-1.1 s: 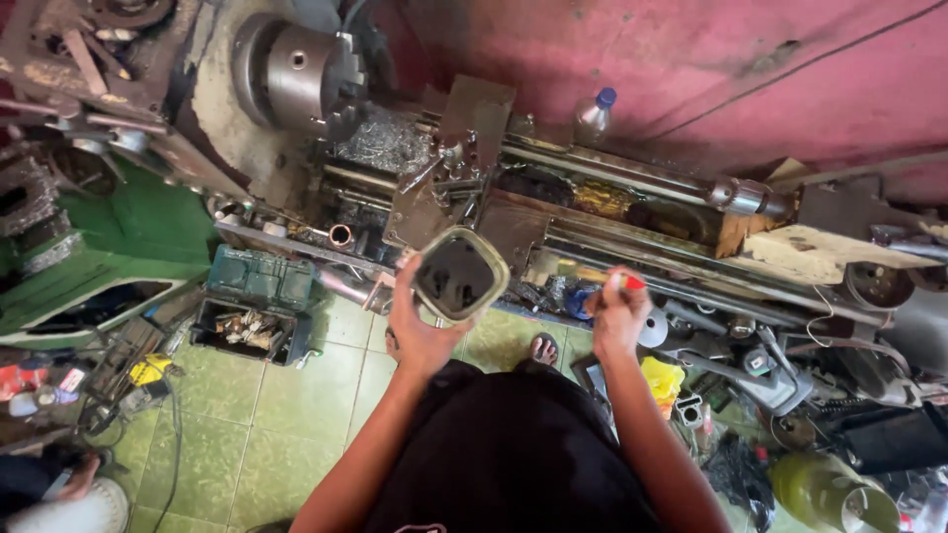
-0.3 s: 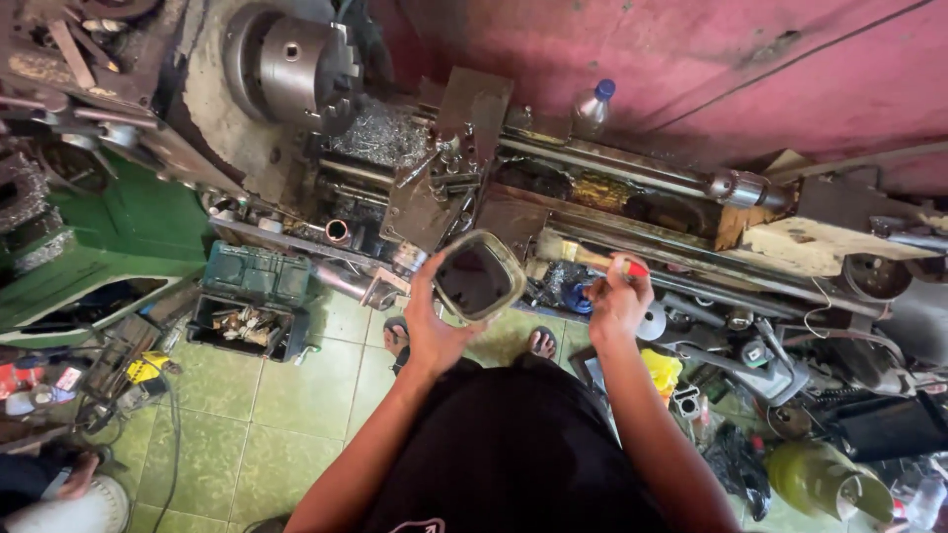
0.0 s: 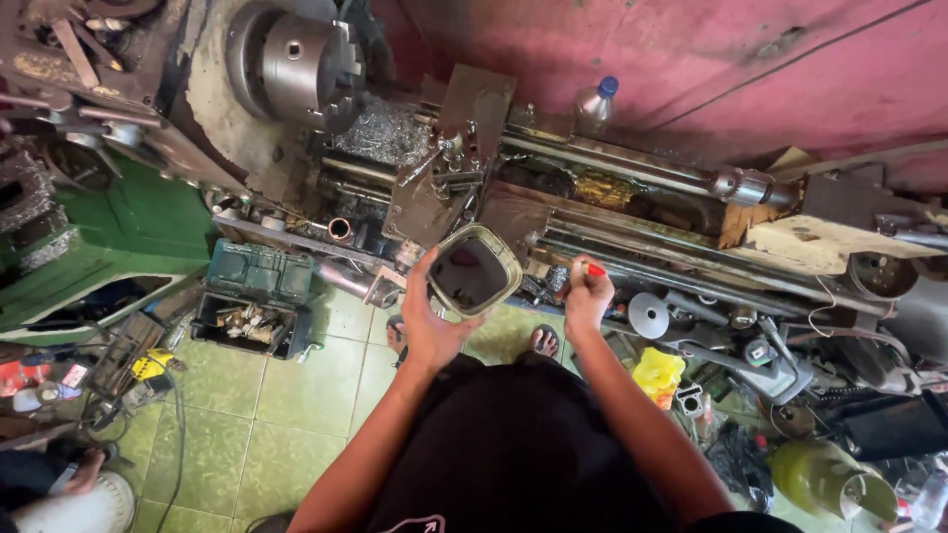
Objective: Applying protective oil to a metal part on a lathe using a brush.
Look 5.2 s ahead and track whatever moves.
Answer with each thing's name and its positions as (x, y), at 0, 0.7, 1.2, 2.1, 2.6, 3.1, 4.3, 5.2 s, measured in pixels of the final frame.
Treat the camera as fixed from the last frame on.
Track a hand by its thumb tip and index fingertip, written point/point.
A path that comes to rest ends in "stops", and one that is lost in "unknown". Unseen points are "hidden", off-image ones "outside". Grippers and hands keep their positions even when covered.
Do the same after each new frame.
wooden paintbrush with red-tipped handle: (570, 266) (576, 274) (570, 274) (544, 288) (549, 288) (578, 254) (588, 261) (577, 291)
right hand: (580, 262)/(576, 260) (592, 277)/(588, 274) (576, 274)/(573, 270) (552, 302)/(538, 296) (557, 286)/(549, 286) (583, 248)/(583, 249) (599, 255)/(600, 264) (588, 289)/(594, 291)

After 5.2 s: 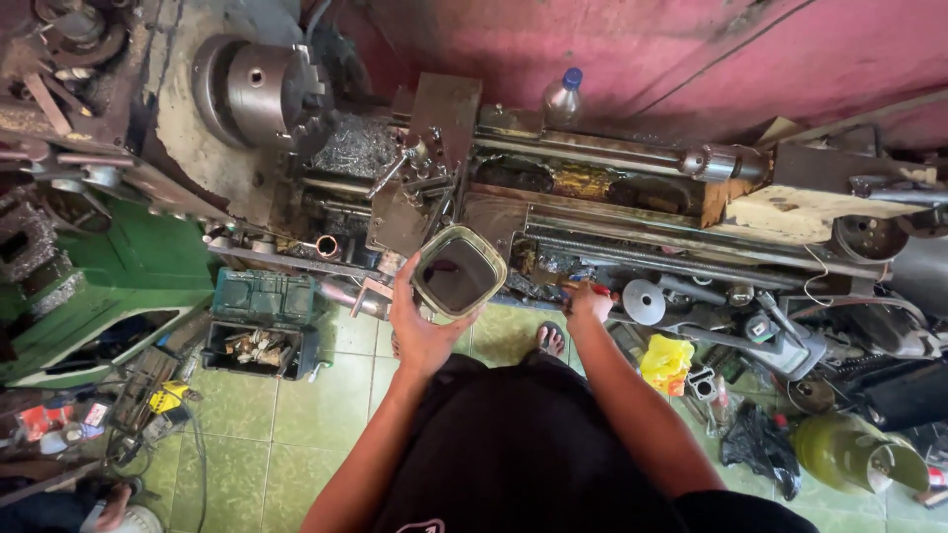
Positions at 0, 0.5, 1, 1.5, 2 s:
wooden paintbrush with red-tipped handle: (572, 284) (571, 262) (567, 264) (569, 278) (572, 273)
right hand: (582, 282)/(588, 283) (582, 260)/(589, 264) (586, 267)/(586, 272) (583, 278)/(579, 279) (588, 270)/(591, 275)

